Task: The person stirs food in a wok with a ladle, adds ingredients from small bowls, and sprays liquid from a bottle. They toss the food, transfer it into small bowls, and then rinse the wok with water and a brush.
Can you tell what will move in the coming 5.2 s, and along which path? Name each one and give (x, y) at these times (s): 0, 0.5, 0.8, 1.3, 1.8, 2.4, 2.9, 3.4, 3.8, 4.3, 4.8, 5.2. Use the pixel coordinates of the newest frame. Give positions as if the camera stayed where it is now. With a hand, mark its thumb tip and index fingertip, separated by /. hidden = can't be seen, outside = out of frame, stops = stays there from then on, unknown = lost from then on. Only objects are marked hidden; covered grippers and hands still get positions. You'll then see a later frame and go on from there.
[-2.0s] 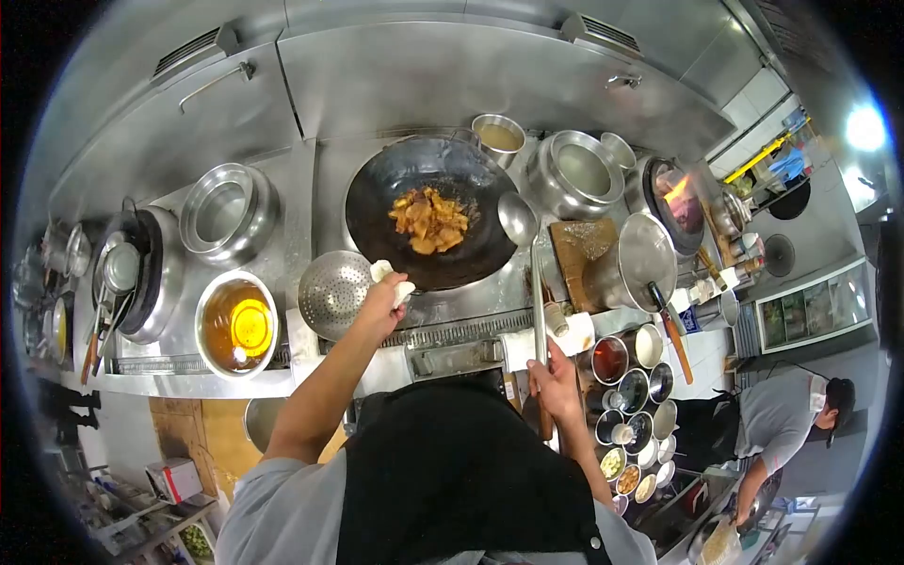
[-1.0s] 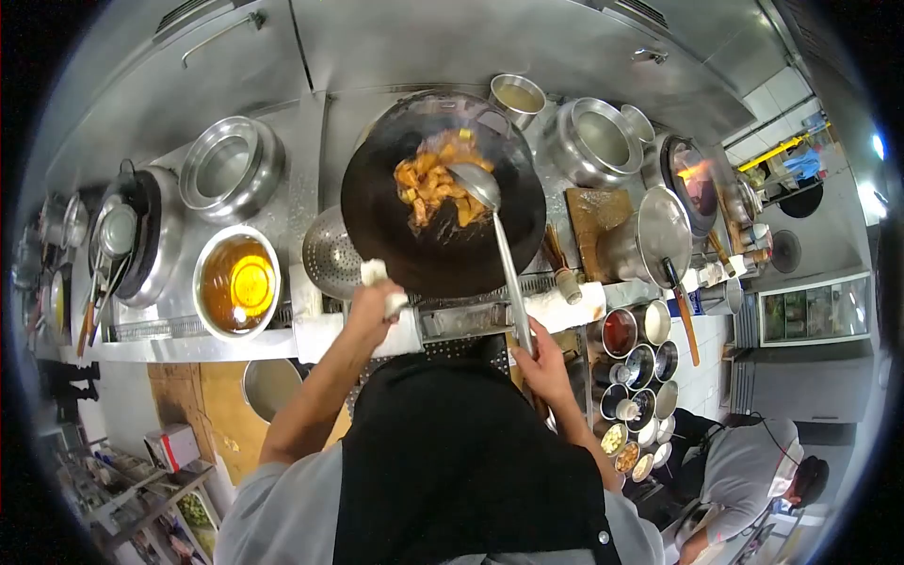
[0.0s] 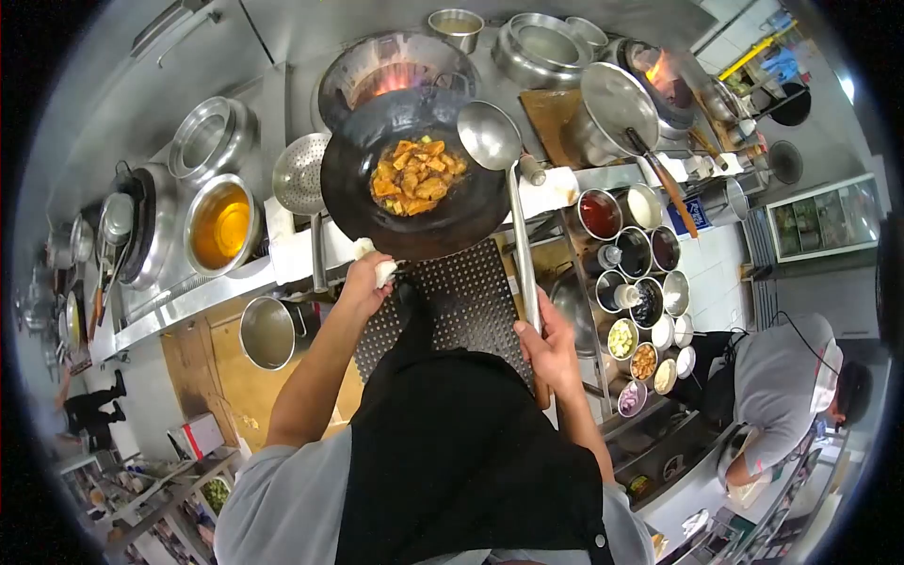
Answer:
black wok: (417, 175) (425, 169) (430, 165) (425, 171) (426, 167) (426, 167) (426, 167) (426, 167) (426, 167) (426, 167) (423, 164) (406, 94)
long steel ladle with wooden handle: (518, 226) (513, 229) (628, 250) (656, 252) (666, 266) (667, 264) (673, 262) (673, 257) (674, 259) (644, 238) (491, 144) (443, 96)
folded white cloth: (374, 261) (384, 265) (386, 262) (376, 269) (378, 320) (390, 370) (395, 340) (391, 350) (395, 329) (401, 278) (391, 260) (362, 160)
left hand: (386, 250)/(384, 254) (397, 253)/(395, 255) (399, 246)/(399, 255) (386, 253)/(386, 263) (388, 312)/(379, 304) (406, 369)/(399, 359) (409, 345)/(394, 327) (403, 355)/(393, 344) (408, 325)/(401, 321) (379, 256)/(407, 262) (401, 242)/(400, 248) (372, 150)/(373, 155)
right hand: (518, 322)/(531, 286) (518, 311)/(536, 286) (604, 293)/(617, 284) (646, 275)/(657, 266) (663, 287)/(672, 274) (663, 293)/(668, 278) (675, 282)/(669, 279) (673, 282)/(667, 272) (673, 283)/(669, 275) (672, 282)/(652, 270) (535, 182)/(514, 177) (462, 129)/(452, 127)

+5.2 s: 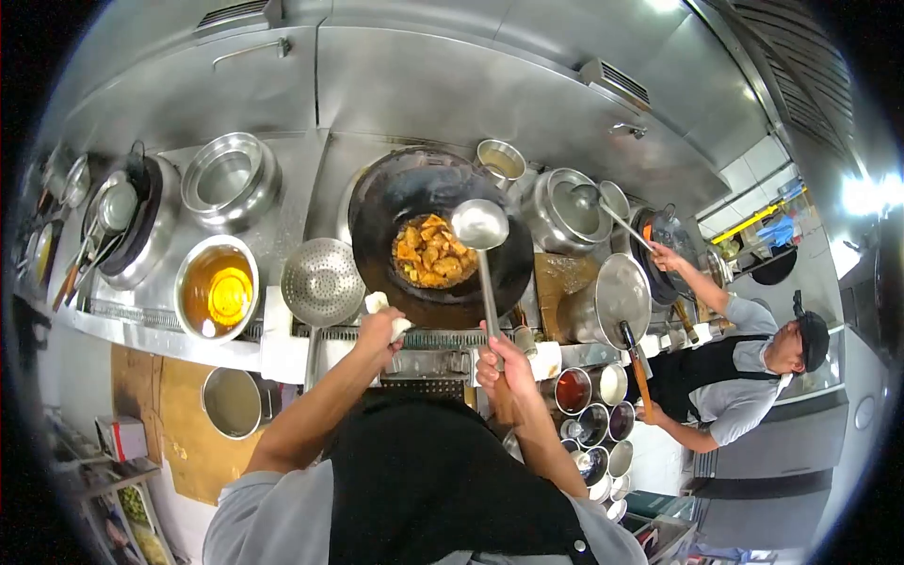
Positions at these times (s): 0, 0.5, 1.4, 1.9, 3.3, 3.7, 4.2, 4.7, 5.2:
black wok: (441, 243) (429, 216) (414, 248) (424, 235) (421, 217) (421, 217) (427, 219) (420, 242) (449, 316)
long steel ladle with wooden handle: (487, 292) (484, 242) (467, 301) (463, 272) (259, 281) (404, 225) (462, 309) (477, 302) (529, 365)
folded white cloth: (387, 314) (390, 276) (365, 339) (375, 319) (275, 400) (313, 324) (391, 276) (363, 312) (383, 396)
left hand: (399, 307)/(399, 312) (403, 267)/(404, 275) (382, 329)/(381, 327) (389, 312)/(388, 316) (284, 394)/(279, 385) (320, 314)/(326, 313) (403, 269)/(404, 275) (374, 313)/(375, 312) (395, 391)/(394, 390)
right hand: (494, 336)/(485, 325) (482, 300)/(489, 275) (481, 355)/(491, 316) (475, 330)/(486, 297) (288, 313)/(281, 295) (440, 296)/(440, 252) (482, 368)/(492, 337) (475, 367)/(492, 335) (528, 409)/(538, 375)

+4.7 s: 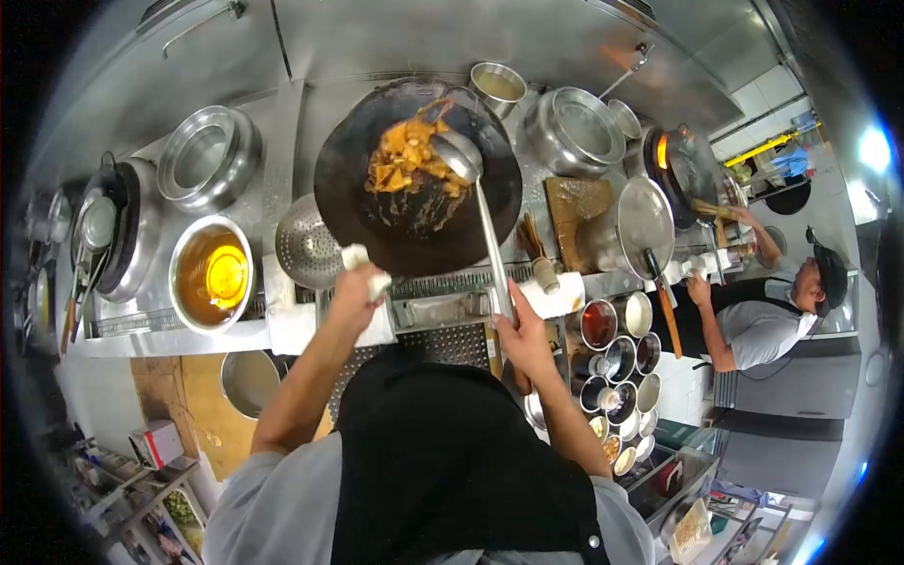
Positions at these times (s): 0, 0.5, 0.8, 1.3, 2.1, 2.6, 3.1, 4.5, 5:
black wok: (418, 179) (461, 259) (500, 336) (529, 407) (455, 495) (433, 548) outside outside outside
long steel ladle with wooden handle: (490, 240) (556, 308) (573, 385) (570, 472) (469, 543) outside outside outside outside
folded white cloth: (364, 268) (398, 362) (429, 436) (442, 467) (378, 511) outside outside outside outside
left hand: (377, 267)/(378, 266) (410, 355)/(409, 354) (443, 434)/(438, 431) (453, 471)/(451, 464) (385, 515)/(381, 515) outside outside outside outside
right hand: (496, 314)/(511, 276) (558, 358)/(566, 318) (570, 430)/(581, 394) (554, 521)/(571, 493) outside/(464, 555) outside outside outside outside

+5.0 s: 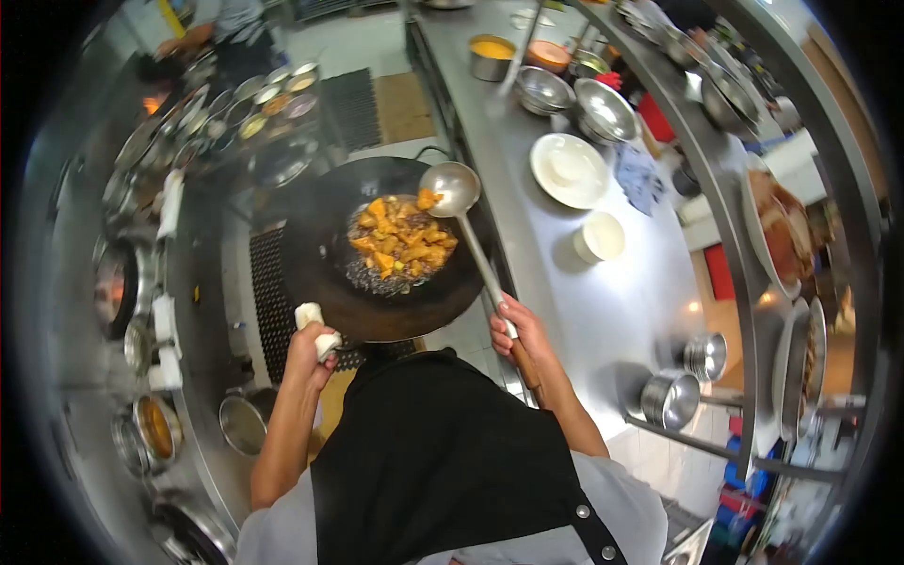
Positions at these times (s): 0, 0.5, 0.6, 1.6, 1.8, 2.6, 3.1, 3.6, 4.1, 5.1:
black wok: (388, 250) (432, 227) (429, 228) (364, 241) (338, 246) (303, 263) (301, 278) (296, 277) (304, 271) (398, 228)
long steel ladle with wooden handle: (483, 266) (591, 232) (609, 230) (509, 231) (420, 238) (356, 269) (363, 289) (355, 301) (363, 288) (482, 237)
folded white cloth: (316, 328) (349, 306) (347, 307) (302, 323) (281, 321) (259, 327) (259, 340) (257, 339) (263, 339) (341, 320)
left hand: (326, 324)/(327, 326) (360, 301)/(360, 301) (357, 303)/(358, 303) (309, 318)/(311, 318) (287, 319)/(288, 318) (265, 326)/(266, 328) (265, 339)/(266, 340) (263, 336)/(264, 339) (271, 337)/(270, 338) (350, 314)/(351, 315)
right hand: (504, 300)/(491, 286) (594, 274)/(587, 257) (603, 262)/(600, 247) (518, 285)/(523, 259) (441, 286)/(446, 255) (379, 299)/(377, 280) (386, 323)/(384, 301) (381, 330)/(376, 319) (381, 324)/(384, 305) (514, 274)/(497, 262)

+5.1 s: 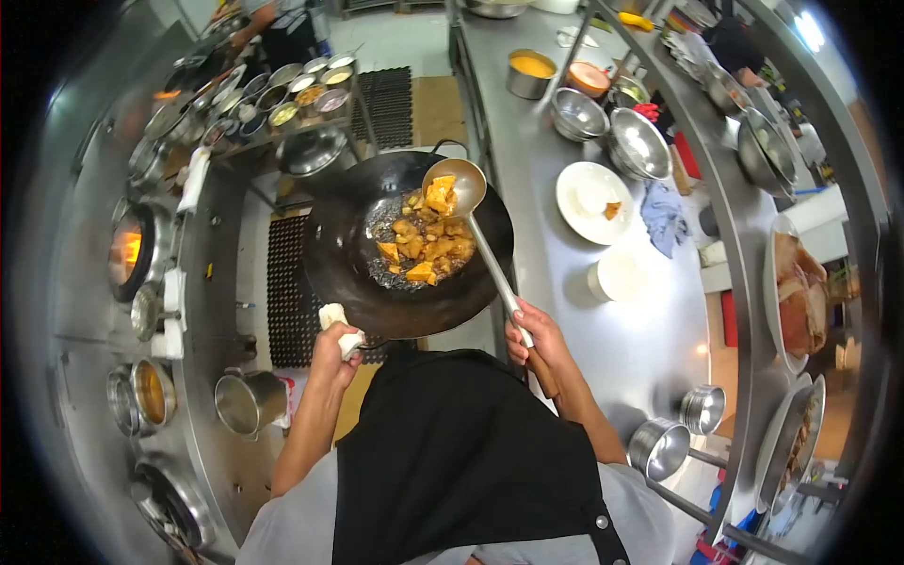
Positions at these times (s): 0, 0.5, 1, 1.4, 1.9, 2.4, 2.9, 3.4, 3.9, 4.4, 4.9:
black wok: (408, 244) (461, 237) (437, 249) (411, 255) (354, 257) (323, 257) (315, 257) (322, 262) (357, 255) (399, 260) (395, 258)
long steel ladle with wooden handle: (492, 266) (639, 268) (633, 271) (623, 276) (461, 287) (402, 321) (384, 324) (399, 311) (459, 305) (485, 308) (496, 287)
folded white cloth: (340, 328) (376, 313) (364, 332) (346, 338) (307, 329) (291, 324) (287, 324) (283, 331) (309, 330) (349, 341) (350, 341)
left hand: (350, 323)/(352, 324) (385, 307)/(384, 309) (373, 327)/(375, 328) (357, 334)/(357, 334) (316, 325)/(316, 326) (297, 317)/(299, 320) (294, 319)/(293, 320) (292, 327)/(291, 330) (317, 325)/(318, 327) (357, 335)/(359, 336) (359, 334)/(360, 337)
right hand: (518, 309)/(504, 292) (634, 307)/(632, 289) (620, 300)/(629, 285) (605, 308)/(611, 291) (474, 335)/(485, 304) (419, 356)/(421, 338) (405, 362)/(404, 345) (418, 358)/(420, 335) (479, 345)/(475, 326) (510, 349)/(502, 325) (511, 334)/(517, 301)

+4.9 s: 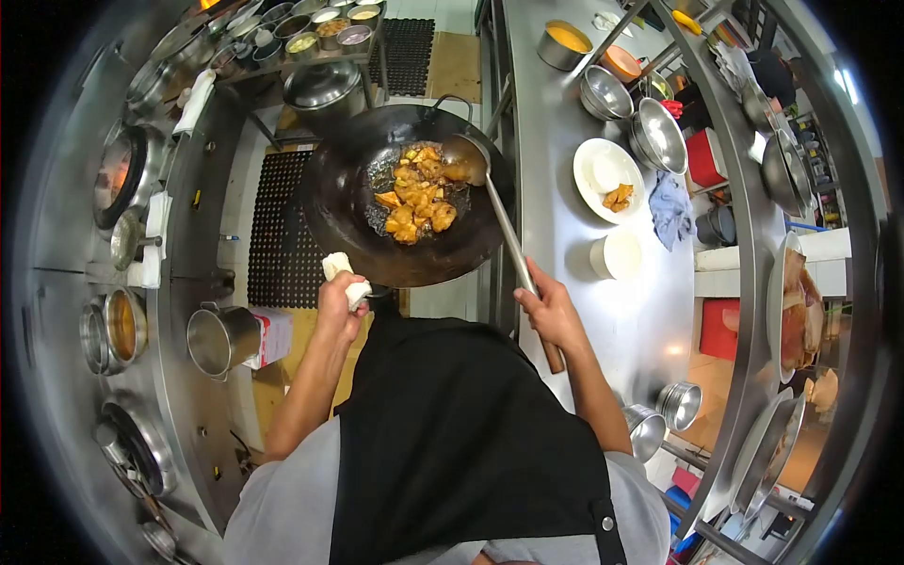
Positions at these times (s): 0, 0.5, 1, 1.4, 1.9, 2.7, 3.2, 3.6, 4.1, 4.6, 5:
black wok: (407, 195) (388, 194) (376, 190) (370, 198) (384, 202) (450, 193) (426, 201) (426, 204) (357, 196) (319, 198) (314, 199)
long steel ladle with wooden handle: (510, 240) (493, 259) (460, 264) (453, 270) (471, 268) (643, 263) (650, 252) (656, 243) (463, 233) (407, 220) (390, 246)
folded white cloth: (345, 277) (342, 281) (341, 278) (325, 278) (328, 282) (365, 273) (350, 287) (352, 290) (297, 278) (261, 274) (261, 270)
left hand: (355, 270)/(355, 274) (355, 274)/(353, 275) (353, 271)/(348, 270) (337, 271)/(334, 271) (340, 275)/(337, 277) (376, 268)/(378, 271) (362, 279)/(363, 280) (364, 284)/(364, 286) (308, 274)/(307, 275) (270, 272)/(269, 271) (270, 266)/(270, 267)
right hand: (519, 291)/(527, 258) (514, 315)/(520, 282) (483, 303)/(477, 283) (484, 306)/(473, 290) (506, 308)/(491, 294) (636, 293)/(640, 278) (637, 279)/(647, 267) (638, 267)/(650, 258) (472, 291)/(484, 261) (414, 277)/(428, 247) (405, 289)/(411, 264)

